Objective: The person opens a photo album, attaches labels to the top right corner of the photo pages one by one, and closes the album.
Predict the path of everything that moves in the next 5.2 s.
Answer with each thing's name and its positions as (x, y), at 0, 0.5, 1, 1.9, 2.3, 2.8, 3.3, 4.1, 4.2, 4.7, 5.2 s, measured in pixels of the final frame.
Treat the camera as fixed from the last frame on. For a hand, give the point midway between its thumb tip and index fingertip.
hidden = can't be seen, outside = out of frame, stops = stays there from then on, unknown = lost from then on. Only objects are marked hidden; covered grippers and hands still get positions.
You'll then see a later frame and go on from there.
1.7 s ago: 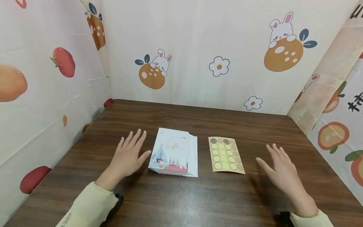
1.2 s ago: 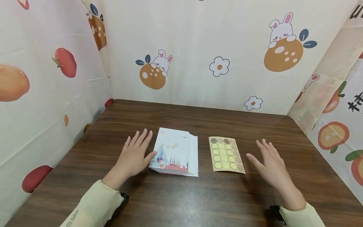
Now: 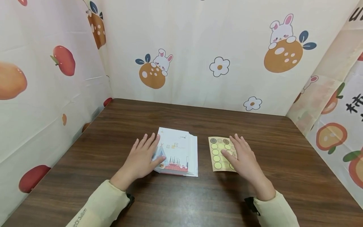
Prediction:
white photo album: (175, 151) (175, 151) (175, 151) (175, 152) (175, 150) (175, 145) (175, 144) stops
left hand: (161, 148) (166, 154) (166, 157) (164, 159) (165, 158) (165, 152) (164, 151) (162, 155) (162, 157) (161, 159) (159, 155)
right hand: (227, 145) (214, 145) (200, 149) (188, 164) (188, 162) (187, 156) stops

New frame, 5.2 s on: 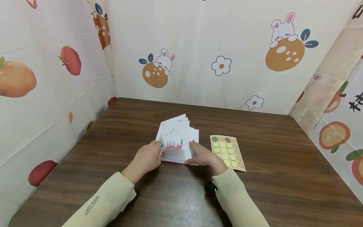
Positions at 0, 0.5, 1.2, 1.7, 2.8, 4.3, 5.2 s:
white photo album: (177, 140) (177, 139) (171, 138) (166, 136) (160, 140) stops
left hand: (161, 152) (158, 147) (149, 141) (146, 141) (136, 146) (132, 141) (126, 134)

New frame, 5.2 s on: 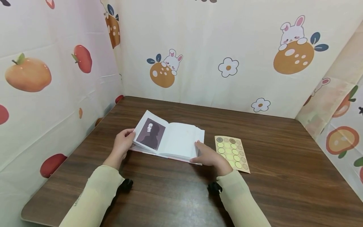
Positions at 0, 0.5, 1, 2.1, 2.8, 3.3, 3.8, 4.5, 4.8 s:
left hand: (134, 131) (138, 128) (155, 125) (192, 149) (196, 157) (202, 147) (211, 144) (219, 145) (219, 146)

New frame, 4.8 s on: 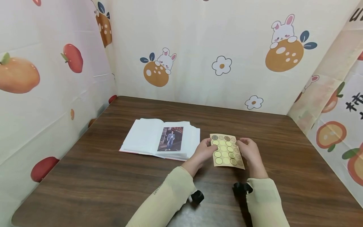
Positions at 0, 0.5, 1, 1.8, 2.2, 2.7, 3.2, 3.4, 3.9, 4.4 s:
yellow sticker sheet: (227, 151) (225, 150) (226, 149) (222, 147) (221, 139) (222, 128) (219, 124) (217, 119) (215, 119) (210, 123)
left hand: (214, 144) (216, 145) (217, 146) (213, 146) (209, 139) (219, 135) (224, 137) stops
right hand: (240, 141) (241, 143) (236, 145) (235, 147) (236, 142) (233, 136) (231, 134) (228, 135) stops

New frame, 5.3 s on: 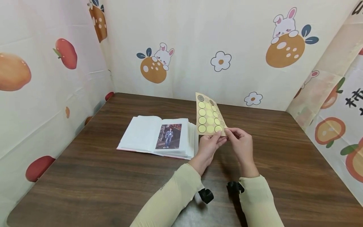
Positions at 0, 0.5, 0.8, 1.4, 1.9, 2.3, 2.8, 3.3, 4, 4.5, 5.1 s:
left hand: (223, 132) (223, 131) (222, 131) (222, 129) (219, 127) (220, 128) (222, 129) (222, 128) (218, 126) stops

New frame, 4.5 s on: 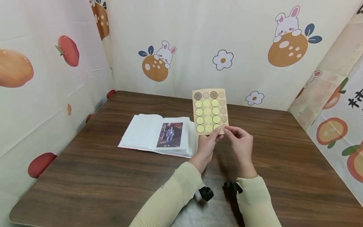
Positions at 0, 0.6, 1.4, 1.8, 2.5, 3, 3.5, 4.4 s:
yellow sticker sheet: (210, 112) (208, 113) (209, 114) (211, 118) (213, 121) (219, 131) (221, 139) (219, 139)
small round tan sticker: hidden hidden (226, 127) (228, 129) (233, 128) (234, 127) (232, 131) (226, 130)
left hand: (219, 124) (219, 123) (220, 124) (217, 126) (220, 132) (225, 141) (231, 151) (213, 140)
right hand: (227, 128) (224, 128) (228, 127) (230, 127) (236, 127) (237, 128) (235, 131) (230, 132)

